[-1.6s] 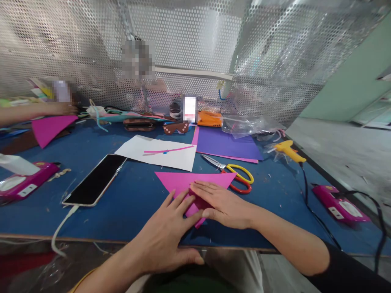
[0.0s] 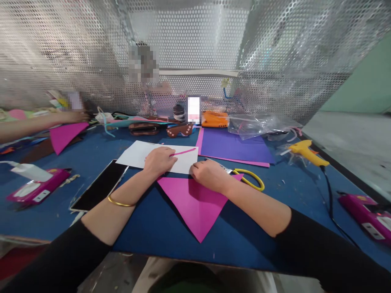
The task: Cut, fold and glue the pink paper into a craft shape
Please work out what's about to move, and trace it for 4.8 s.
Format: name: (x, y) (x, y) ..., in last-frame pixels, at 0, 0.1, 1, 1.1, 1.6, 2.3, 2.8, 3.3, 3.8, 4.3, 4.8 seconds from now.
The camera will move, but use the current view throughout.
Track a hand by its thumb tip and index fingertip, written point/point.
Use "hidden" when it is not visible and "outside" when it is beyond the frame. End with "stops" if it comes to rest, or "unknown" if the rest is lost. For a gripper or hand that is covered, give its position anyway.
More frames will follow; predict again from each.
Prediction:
white paper sheet: (158, 156) (158, 156) (158, 156) (158, 156) (158, 156) (158, 156) (158, 156) (158, 156) (152, 157) (147, 160) (145, 160)
red and yellow scissors: (239, 175) (239, 175) (239, 175) (239, 175) (239, 175) (235, 176) (236, 174) (246, 173) (256, 181) (214, 208) (218, 201)
thin pink paper strips: (178, 153) (178, 153) (174, 155) (172, 157) (170, 155) (169, 144) (168, 145) (168, 145) (165, 145) (160, 150) (159, 151)
left hand: (175, 156)/(176, 154) (175, 156)/(176, 156) (167, 155)/(168, 154) (166, 155)/(168, 156) (174, 158)/(177, 157) (184, 173)/(182, 165) (180, 169)/(181, 171) (178, 169)/(181, 171) (181, 169)/(180, 172) (184, 166)/(181, 173) (185, 162)/(184, 166)

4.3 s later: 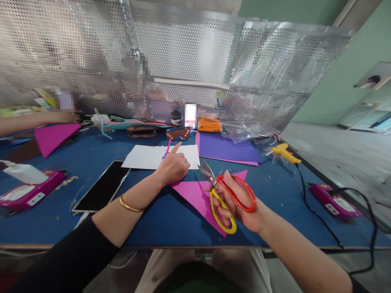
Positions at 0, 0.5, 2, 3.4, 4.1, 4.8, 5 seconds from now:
pink paper triangle: (202, 198) (202, 198) (202, 198) (242, 178) (233, 177) stops
white paper sheet: (160, 157) (158, 157) (176, 159) stops
red and yellow scissors: (224, 192) (224, 190) (258, 174) stops
thin pink paper strips: (167, 150) (166, 150) (175, 156) stops
left hand: (187, 165)/(184, 172) (188, 161)/(186, 166) (166, 179)/(171, 181) (209, 191)/(210, 190) (179, 187)/(181, 191) (178, 186)/(179, 191) (178, 186)/(176, 192)
right hand: (222, 171)/(210, 190) (226, 168)/(215, 190) (201, 171)/(200, 175) (196, 174)/(197, 177) (192, 183)/(192, 184) stops

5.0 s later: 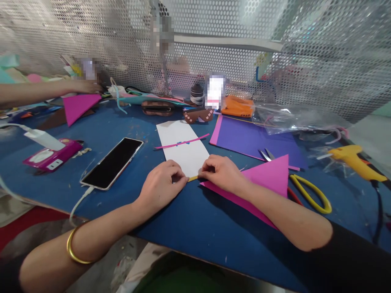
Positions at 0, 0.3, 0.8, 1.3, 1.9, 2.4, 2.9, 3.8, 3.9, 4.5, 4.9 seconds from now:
left hand: (184, 177)/(181, 183) (184, 178)/(181, 183) (188, 177)/(187, 181) (185, 178)/(184, 182) (185, 177)/(183, 182) (186, 177)/(183, 182) (186, 176)/(183, 182) (189, 179)/(201, 177) (189, 179)/(201, 177) (187, 179)/(205, 173) (188, 179)/(201, 173)
right hand: (200, 174)/(202, 176) (199, 175)/(201, 177) (199, 175)/(200, 178) (201, 174)/(202, 177) (203, 173)/(205, 176) (204, 172)/(209, 175) (208, 170)/(212, 174) (212, 169)/(215, 171) (215, 168)/(215, 170) stops

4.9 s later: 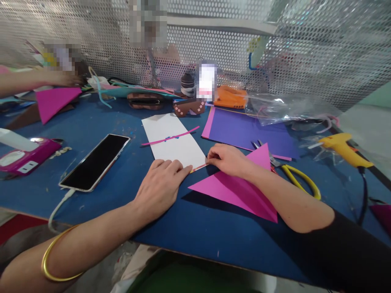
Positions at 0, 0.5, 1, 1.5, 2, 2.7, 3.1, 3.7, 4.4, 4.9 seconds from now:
left hand: (179, 175)/(193, 168) (181, 174)/(182, 178) (178, 174)/(178, 179) (185, 171)/(183, 177) (184, 170)/(181, 177) (184, 171)/(192, 169) (178, 177)/(192, 170) (179, 178)/(192, 170) (179, 174)/(178, 179) (178, 174)/(176, 180)
right hand: (208, 161)/(210, 164) (206, 168)/(210, 168) (199, 170)/(202, 170) (198, 167)/(202, 170) (199, 166)/(203, 170) (198, 167)/(205, 169) (205, 163)/(209, 165) (198, 167)/(205, 164) (193, 170)/(202, 164) (185, 171)/(200, 165)

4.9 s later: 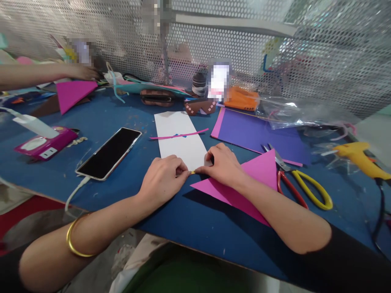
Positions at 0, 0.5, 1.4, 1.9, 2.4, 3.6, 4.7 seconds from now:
left hand: (186, 170)/(184, 176) (179, 171)/(177, 178) (169, 175)/(164, 181) (164, 176)/(165, 172) (180, 181)/(189, 174) (150, 195)/(166, 182) (179, 200)/(186, 183)
right hand: (193, 167)/(208, 163) (192, 168)/(206, 165) (193, 169)/(206, 165) (194, 167)/(206, 165) (194, 168)/(206, 165) (202, 168)/(207, 164) (184, 202)/(182, 178)

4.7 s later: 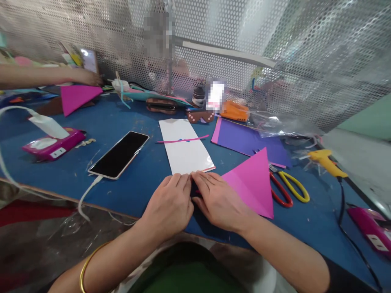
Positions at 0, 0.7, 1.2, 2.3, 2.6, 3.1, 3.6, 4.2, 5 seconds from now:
pink paper triangle: (249, 184) (249, 184) (249, 184) (249, 184) (249, 184) (249, 184) (249, 184) (245, 182) (241, 179)
red and yellow scissors: (282, 177) (282, 177) (282, 177) (282, 177) (282, 177) (282, 177) (282, 177) (282, 177) (274, 175)
left hand: (189, 195)/(193, 180) (187, 194)/(192, 180) (179, 198)/(184, 181) (195, 195)/(191, 175) (184, 207)/(176, 183) (200, 206)/(194, 180) (199, 207)/(195, 180) (189, 192)/(190, 176) (190, 172)/(185, 176)
right hand: (194, 196)/(190, 176) (206, 183)/(209, 167) (205, 183)/(211, 170) (210, 181)/(209, 167) (213, 180)/(209, 168) (223, 173)/(214, 162) (211, 179)/(210, 169) (269, 178)/(265, 166) (282, 190)/(278, 179)

